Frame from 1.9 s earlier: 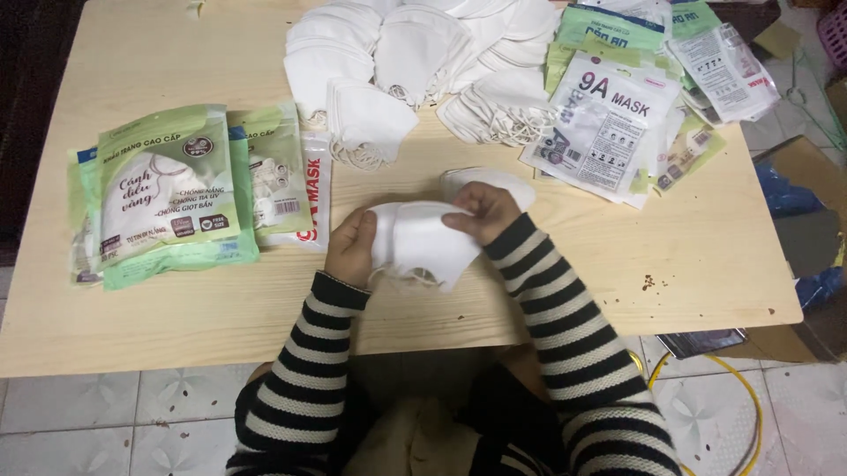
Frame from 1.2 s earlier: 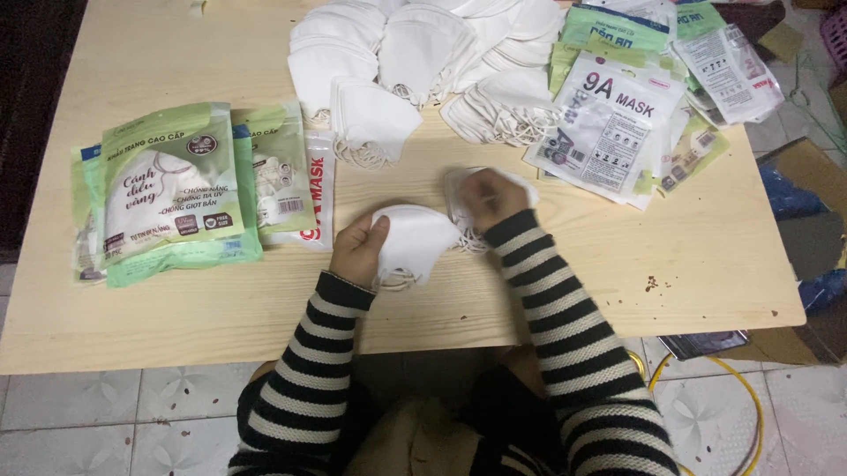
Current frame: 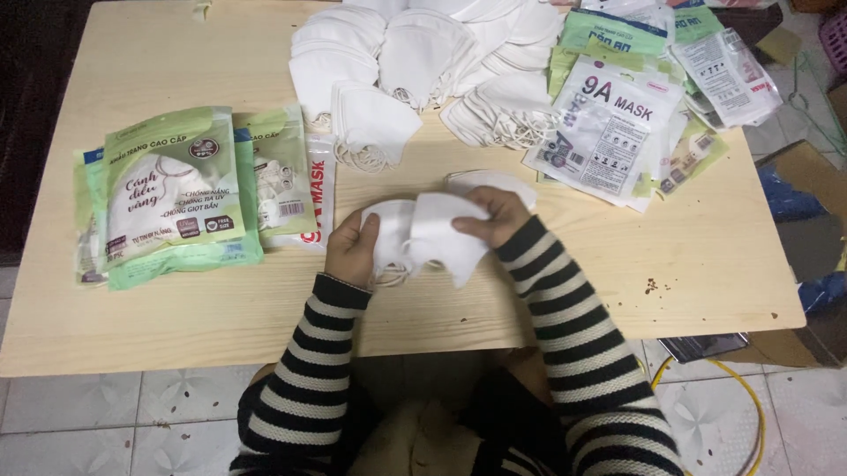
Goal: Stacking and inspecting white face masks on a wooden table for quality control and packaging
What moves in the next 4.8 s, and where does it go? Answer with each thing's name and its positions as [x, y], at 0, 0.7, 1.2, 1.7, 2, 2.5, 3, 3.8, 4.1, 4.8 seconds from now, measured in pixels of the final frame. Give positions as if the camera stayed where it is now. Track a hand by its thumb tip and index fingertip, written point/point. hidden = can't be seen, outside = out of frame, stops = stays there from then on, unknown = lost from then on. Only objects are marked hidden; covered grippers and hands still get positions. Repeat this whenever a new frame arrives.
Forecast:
stack of white face masks: [390, 238] [399, 240] [397, 237] [398, 244] [408, 244] stops
white folded face mask: [447, 234] [410, 237] [401, 234] hidden hidden hidden hidden hidden hidden hidden
white folded face mask: hidden [474, 198] [476, 204] [427, 243] [420, 241] [416, 242] [410, 239] [409, 240] [406, 238] hidden
white folded face mask: hidden hidden hidden hidden hidden hidden [474, 198] [475, 199] [472, 199] [412, 235]
left hand: [370, 206]/[379, 198] [374, 211]/[385, 210] [367, 208]/[378, 203] [377, 207]/[394, 210] [385, 211]/[398, 214] [374, 209]/[387, 206] [383, 216]/[388, 209] [382, 219]/[385, 207] [377, 214]/[383, 205] [387, 212]/[391, 208]
right hand: [444, 224]/[452, 206] [476, 197]/[487, 179] [497, 191]/[502, 183] [442, 219]/[450, 207] [432, 213]/[437, 207] [435, 212]/[434, 205] [484, 193]/[506, 157] [488, 200]/[500, 169] [485, 186]/[492, 174] [473, 183]/[473, 180]

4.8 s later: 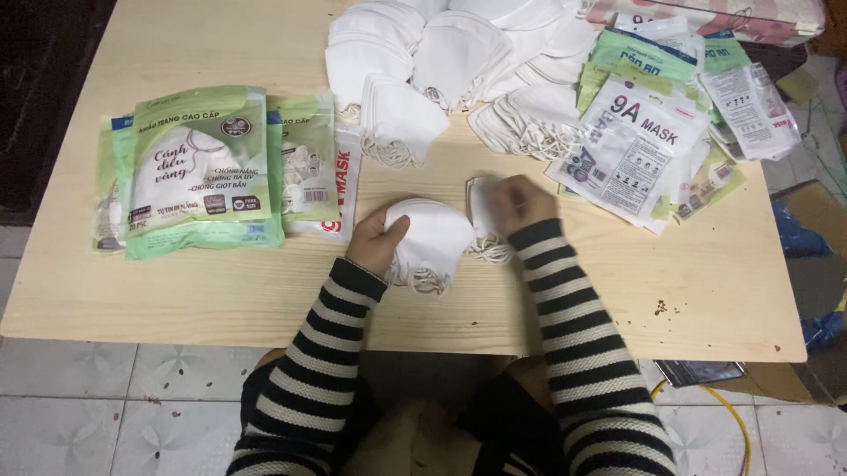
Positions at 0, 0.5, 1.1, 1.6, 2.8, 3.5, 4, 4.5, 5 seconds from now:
white folded face mask: hidden [494, 210] [499, 207] [438, 239] [429, 231] hidden hidden hidden hidden
white folded face mask: hidden hidden hidden [514, 201] [501, 206] [444, 249] [438, 239] [448, 243] hidden
white folded face mask: hidden hidden hidden hidden hidden [519, 198] [487, 200] [495, 200] [445, 243]
left hand: [410, 211]/[414, 206] [405, 214]/[410, 205] [401, 213]/[404, 199] [400, 205]/[409, 198] [398, 205]/[399, 192] [418, 221]/[422, 204] [409, 222]/[419, 210] [420, 216]/[423, 212] [409, 222]/[413, 221]
right hand: [497, 190]/[497, 187] [504, 209]/[524, 185] [509, 201]/[523, 194] [445, 230]/[452, 216] [522, 195]/[528, 187] [458, 221]/[464, 209] [504, 206]/[518, 178] [512, 186]/[520, 180] [468, 199]/[472, 194]

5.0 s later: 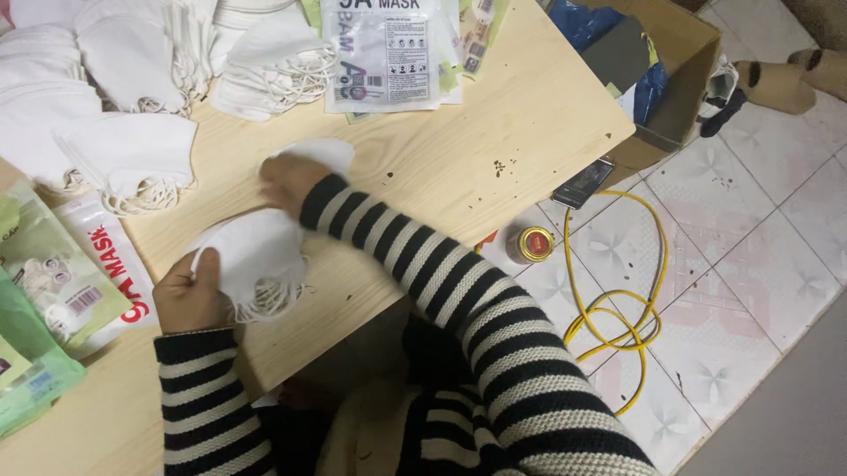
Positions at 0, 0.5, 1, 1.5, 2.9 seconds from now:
white folded face mask: [258, 251] [251, 249] [236, 252] hidden hidden
white folded face mask: [318, 156] [286, 174] [284, 183] [260, 249] [269, 266]
left hand: [212, 256]/[216, 251] [207, 256]/[203, 248] [186, 262]/[189, 245] [201, 260]/[212, 243] [226, 256]/[228, 241]
right hand: [260, 191]/[264, 182] [299, 183]/[303, 138] [301, 161]/[295, 148] [267, 218]/[273, 204] [283, 194]/[283, 143]

